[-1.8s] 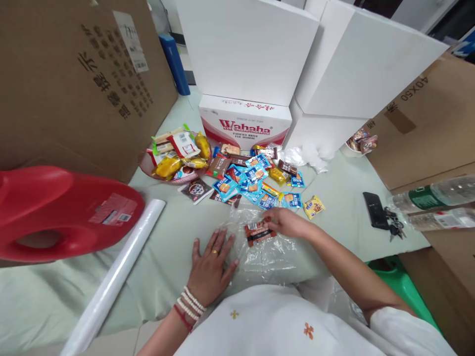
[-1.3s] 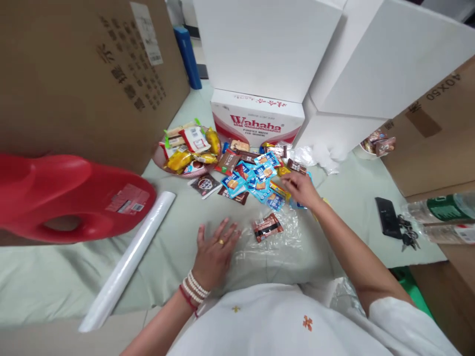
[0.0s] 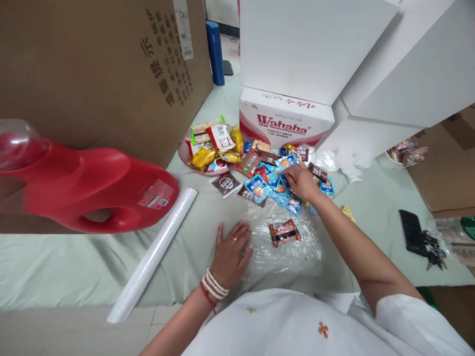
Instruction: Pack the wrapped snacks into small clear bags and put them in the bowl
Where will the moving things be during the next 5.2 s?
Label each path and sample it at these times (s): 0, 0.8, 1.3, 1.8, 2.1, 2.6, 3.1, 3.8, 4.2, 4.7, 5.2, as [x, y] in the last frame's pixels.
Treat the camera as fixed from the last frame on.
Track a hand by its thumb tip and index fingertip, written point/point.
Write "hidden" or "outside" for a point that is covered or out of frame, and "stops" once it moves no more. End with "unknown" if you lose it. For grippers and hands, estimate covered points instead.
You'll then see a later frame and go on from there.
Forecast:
orange-brown snack packet: [284, 232] [284, 232] [284, 232] [284, 232] [282, 238] [283, 233] [275, 242] hidden hidden hidden hidden
yellow and brown snack packet: hidden [292, 152] [274, 157] [286, 233] [294, 251] [296, 243] [276, 235] [276, 237] [286, 238] [286, 238] [282, 236]
clear plastic wrap sheet: [286, 245] [286, 245] [286, 245] [286, 245] [286, 245] [286, 245] [286, 245] [286, 245] [286, 245] [279, 251] [277, 234]
left hand: [247, 245]/[254, 232] [250, 242]/[255, 230] [254, 244]/[254, 225] [256, 255]/[256, 229] [255, 256]/[254, 230] [256, 255]/[255, 230] [258, 258]/[255, 230] [255, 257]/[256, 231] [227, 269]/[251, 254] [229, 260]/[255, 245] [246, 222]/[243, 230]
right hand: [286, 176]/[279, 173] [288, 167]/[279, 165] [286, 156]/[282, 156] [296, 224]/[294, 222] [300, 253]/[278, 247] [302, 251]/[294, 232] [281, 242]/[272, 224] [279, 247]/[273, 226] [301, 282]/[296, 255] [315, 256]/[308, 256] [309, 230]/[303, 228]

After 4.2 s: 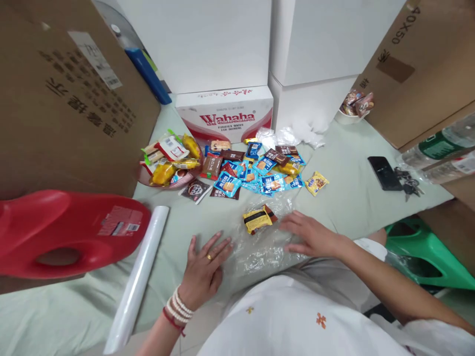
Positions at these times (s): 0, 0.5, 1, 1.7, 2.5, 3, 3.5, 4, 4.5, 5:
yellow and brown snack packet: [258, 219] [258, 219] [255, 218] [257, 218] [252, 220] [245, 227] [247, 221] [248, 216] [249, 218] [239, 216]
clear plastic wrap sheet: [261, 237] [258, 234] [254, 219] [265, 215] [251, 214] [241, 225] [246, 219] [265, 220] [267, 217] [242, 214]
left hand: [216, 268]/[235, 246] [216, 259]/[238, 237] [221, 219]/[223, 228] [248, 229]/[253, 217] [234, 212]/[211, 193] [233, 215]/[231, 215] [238, 222]/[243, 221] [254, 234]/[256, 214] [253, 231]/[258, 214] [249, 237]/[253, 220]
right hand: [283, 252]/[274, 231] [287, 224]/[282, 227] [277, 204]/[276, 205] [283, 204]/[283, 208] [251, 194]/[244, 181] [253, 226]/[241, 225] [255, 232]/[241, 233] [282, 220]/[281, 220] [286, 219]/[285, 219] [241, 212]/[245, 216]

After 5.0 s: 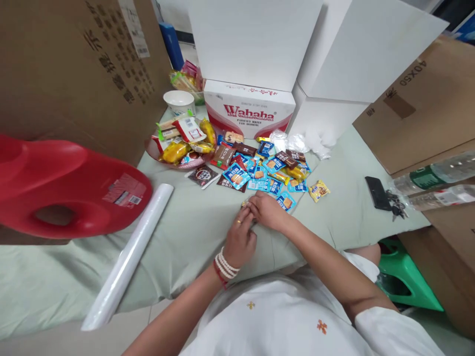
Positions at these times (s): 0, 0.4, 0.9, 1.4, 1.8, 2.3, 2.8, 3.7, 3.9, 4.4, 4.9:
orange-brown snack packet: [270, 216] [271, 218] [272, 220] [307, 237] [309, 238] [316, 243] [320, 234] [314, 231] [345, 191] [345, 166] [346, 167]
yellow and brown snack packet: [246, 207] [245, 209] [272, 209] [311, 228] [311, 229] [321, 233] [309, 220] [306, 222] [340, 186] [344, 165] [346, 166]
clear plastic wrap sheet: [246, 207] [246, 210] [272, 214] [309, 233] [310, 234] [319, 239] [316, 228] [311, 227] [344, 189] [345, 166] [346, 167]
pink plastic bowl: [180, 150] [180, 150] [180, 150] [186, 148] [248, 141] [265, 141] [304, 235] [323, 234] [355, 190] [351, 165] [352, 166]
clear plastic wrap sheet: hidden hidden hidden hidden hidden hidden hidden hidden [322, 150] [322, 150] [306, 171]
left hand: [251, 230]/[258, 214] [244, 228]/[236, 214] [270, 219]/[268, 211] [205, 168]/[203, 168] [243, 153]/[232, 148] [236, 148]/[238, 148] [287, 268]/[295, 270] [240, 201]/[239, 185] [240, 202]/[239, 185] [237, 202]/[236, 186] [236, 201]/[234, 184]
right hand: [248, 204]/[250, 209] [252, 214]/[250, 212] [271, 217]/[269, 206] [313, 233]/[312, 223] [317, 234]/[313, 223] [333, 237]/[321, 230] [327, 222]/[314, 219] [348, 272]/[337, 267] [365, 222]/[359, 221] [352, 159]/[345, 155] unknown

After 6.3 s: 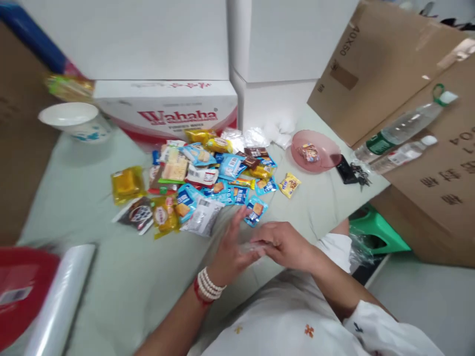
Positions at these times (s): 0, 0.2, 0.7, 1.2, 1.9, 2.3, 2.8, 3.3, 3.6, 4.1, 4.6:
clear plastic wrap sheet: [256, 246] [268, 227] [249, 218] [251, 215] [252, 219] [264, 218] [295, 232] [272, 254] [267, 252] [259, 239] [258, 228]
left hand: [260, 246]/[248, 213] [259, 236]/[257, 240] [248, 224]/[248, 231] [249, 226]/[249, 235] [252, 230]/[256, 231] [254, 230]/[252, 241] [273, 265]/[266, 269] [257, 235]/[254, 229] [256, 232]/[252, 229] [246, 225]/[243, 221] [249, 226]/[245, 225]
right hand: [259, 242]/[255, 247] [294, 203]/[288, 201] unknown

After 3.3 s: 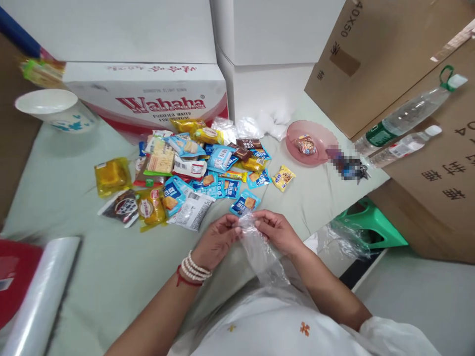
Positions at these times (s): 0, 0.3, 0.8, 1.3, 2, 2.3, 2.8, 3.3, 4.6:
clear plastic wrap sheet: [258, 249] [254, 247] [245, 234] [245, 222] [242, 215] [244, 222] [237, 217] [238, 217] [269, 233]
left hand: [242, 230]/[241, 223] [242, 227]/[239, 224] [231, 220]/[230, 216] [235, 220]/[232, 220] [234, 220]/[236, 219] [226, 215]/[227, 216] [222, 214]/[221, 213] [233, 221]/[235, 221] [265, 222]/[259, 225]
right hand: [253, 224]/[249, 221] [259, 219]/[254, 224] [246, 223]/[235, 219] [246, 224]/[245, 225] [244, 220]/[244, 219] [249, 211]/[248, 210] [251, 224]/[250, 226] [251, 213]/[250, 213] [269, 214]/[264, 214]

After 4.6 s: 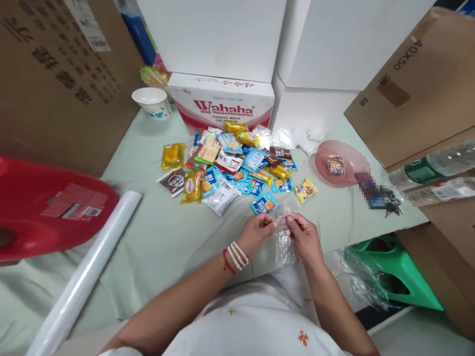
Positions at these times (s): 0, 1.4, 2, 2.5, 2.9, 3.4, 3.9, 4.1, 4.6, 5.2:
clear plastic wrap sheet: [284, 235] [264, 217] [273, 215] [276, 214] [278, 214] [279, 218] [273, 217] [276, 217] [272, 233] [252, 243]
left hand: [283, 224]/[275, 226] [250, 217]/[243, 215] [264, 235]/[260, 239] [270, 230]/[267, 237] [275, 233]/[269, 234] [250, 224]/[249, 232] [260, 234]/[256, 238] [259, 232]/[255, 236] [238, 229]/[233, 233] [246, 227]/[245, 221]
right hand: [287, 218]/[282, 218] [272, 233]/[271, 235] [279, 218]/[279, 222] [276, 225]/[270, 219] [274, 227]/[274, 227] [283, 231]/[280, 234] [269, 226]/[262, 221] [267, 237]/[267, 233] [291, 229]/[293, 234] [256, 230]/[255, 235]

